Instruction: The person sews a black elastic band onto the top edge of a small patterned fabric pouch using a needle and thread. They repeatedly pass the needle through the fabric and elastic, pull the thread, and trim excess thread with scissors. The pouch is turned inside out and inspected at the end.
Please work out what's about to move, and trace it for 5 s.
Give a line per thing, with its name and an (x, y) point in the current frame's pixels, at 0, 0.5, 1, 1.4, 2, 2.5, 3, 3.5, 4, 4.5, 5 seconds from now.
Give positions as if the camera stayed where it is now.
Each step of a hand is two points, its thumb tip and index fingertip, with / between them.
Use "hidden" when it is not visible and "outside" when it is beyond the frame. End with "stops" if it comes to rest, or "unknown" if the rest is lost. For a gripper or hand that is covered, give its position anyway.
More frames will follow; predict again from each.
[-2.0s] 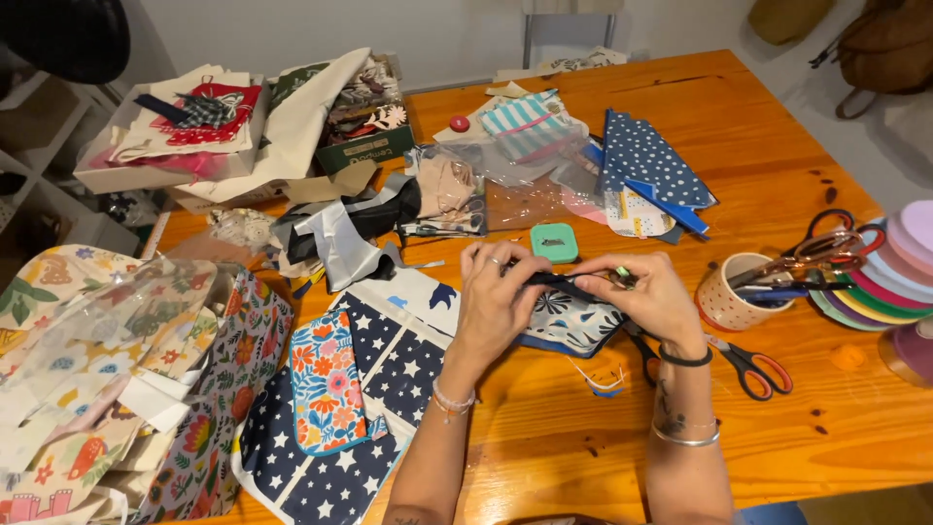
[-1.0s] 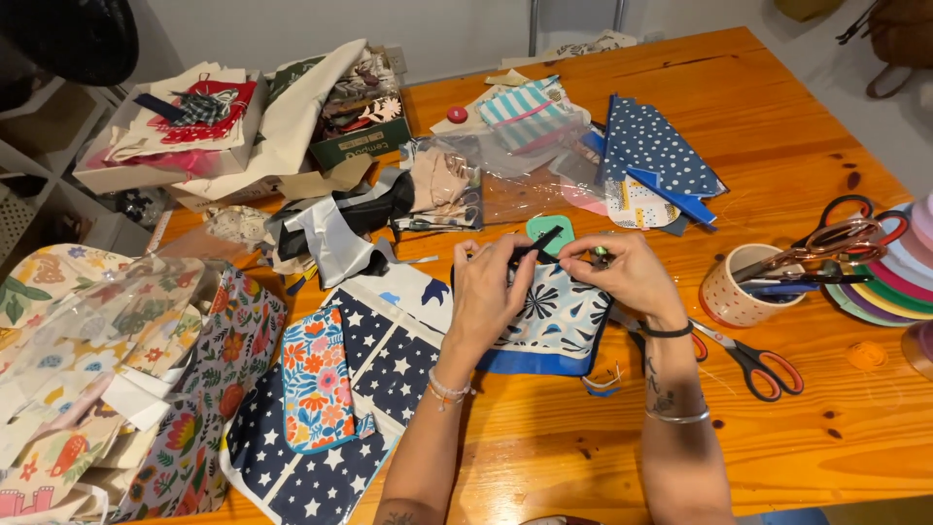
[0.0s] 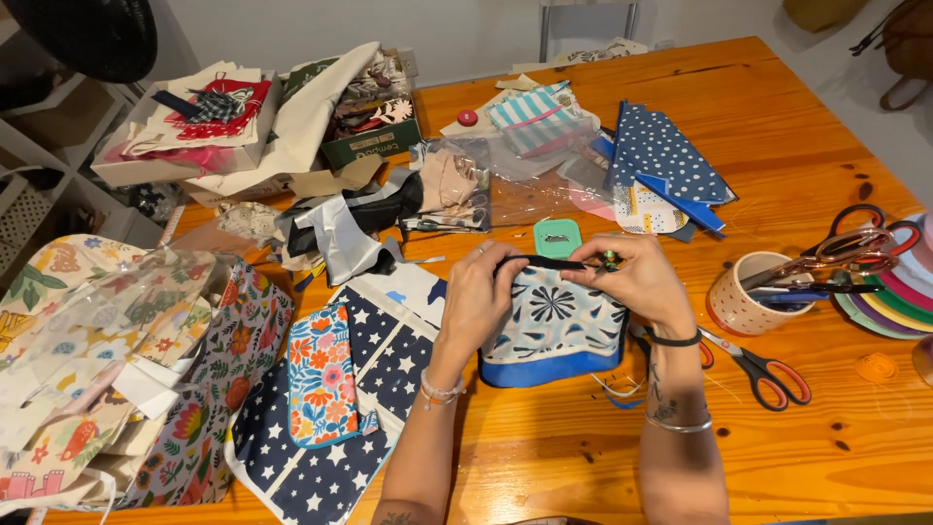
blue and white patterned fabric pouch: (553, 319) (542, 306) (538, 302) (548, 284) (555, 239) (544, 246) (543, 256) (556, 297) (540, 263) (524, 243) (555, 244)
small green thread snips: (605, 261) (610, 258) (601, 269) (597, 278) (601, 304) (606, 310) (603, 307) (611, 290) (685, 225) (630, 264) (586, 250)
left hand: (522, 257)/(526, 259) (545, 270)/(537, 270) (555, 280)/(549, 274) (554, 269)/(562, 264) (539, 266)/(554, 262) (546, 281)/(557, 266) (547, 279)/(558, 264) (543, 266)/(547, 266) (481, 231)/(485, 228) (427, 214)/(435, 211) (558, 262)/(551, 220)
right hand: (563, 278)/(568, 267) (566, 273)/(565, 262) (566, 275)/(561, 263) (564, 264)/(560, 259) (575, 265)/(569, 262) (573, 269)/(574, 272) (579, 262)/(579, 267) (581, 262)/(575, 252) (672, 194)/(649, 194) (588, 269)/(584, 275) (550, 243)/(550, 247)

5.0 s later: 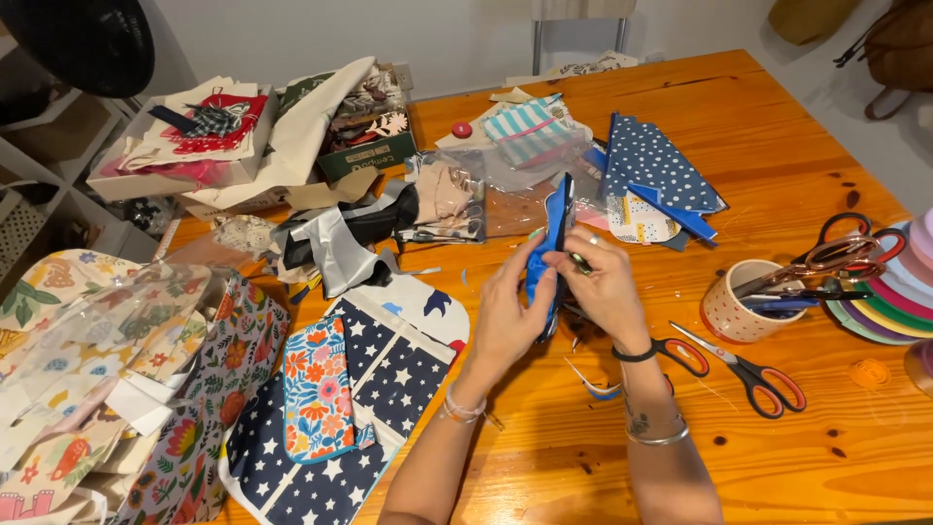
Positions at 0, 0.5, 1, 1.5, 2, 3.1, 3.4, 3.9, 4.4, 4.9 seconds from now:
blue and white patterned fabric pouch: (548, 257) (542, 269) (535, 243) (526, 231) (508, 253) (506, 238) (512, 256) (479, 265) (497, 277) (565, 276)
small green thread snips: (579, 262) (572, 269) (572, 261) (577, 253) hidden (614, 332) stops
left hand: (551, 275)/(544, 233) (531, 261)/(526, 267) (516, 252)/(524, 254) (564, 270)/(543, 291) (506, 260)/(493, 239) (525, 278)/(491, 237) (524, 274)/(502, 247) (514, 264)/(484, 235) (509, 247)/(498, 223) (580, 274)/(565, 278)
right hand: (543, 256)/(544, 259) (539, 262)/(534, 252) (543, 262)/(550, 253) (545, 256)/(568, 229) (574, 274)/(568, 252) (503, 291)/(505, 271) (529, 269)/(537, 245) (495, 291)/(473, 249) (502, 281)/(507, 291) (588, 227)/(593, 267)

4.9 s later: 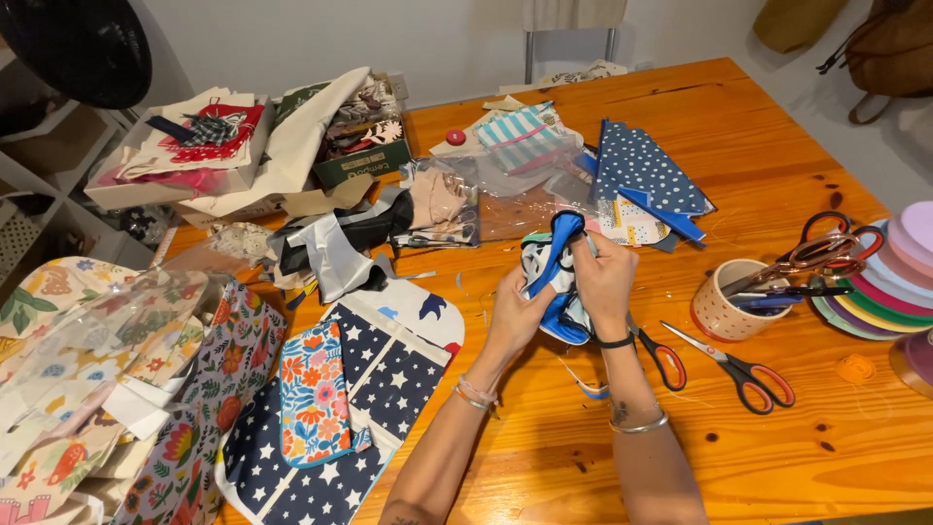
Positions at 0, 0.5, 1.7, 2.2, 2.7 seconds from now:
blue and white patterned fabric pouch: (557, 280) (502, 280) (550, 272) (523, 264) (544, 267)
left hand: (572, 278)/(557, 282) (509, 263)/(476, 248) (537, 263)/(544, 248) (499, 244)/(501, 243) (520, 260)/(523, 246)
right hand: (578, 231)/(584, 270) (518, 287)/(503, 254) (587, 232)/(584, 258) (543, 254)/(543, 237) (561, 268)/(550, 251)

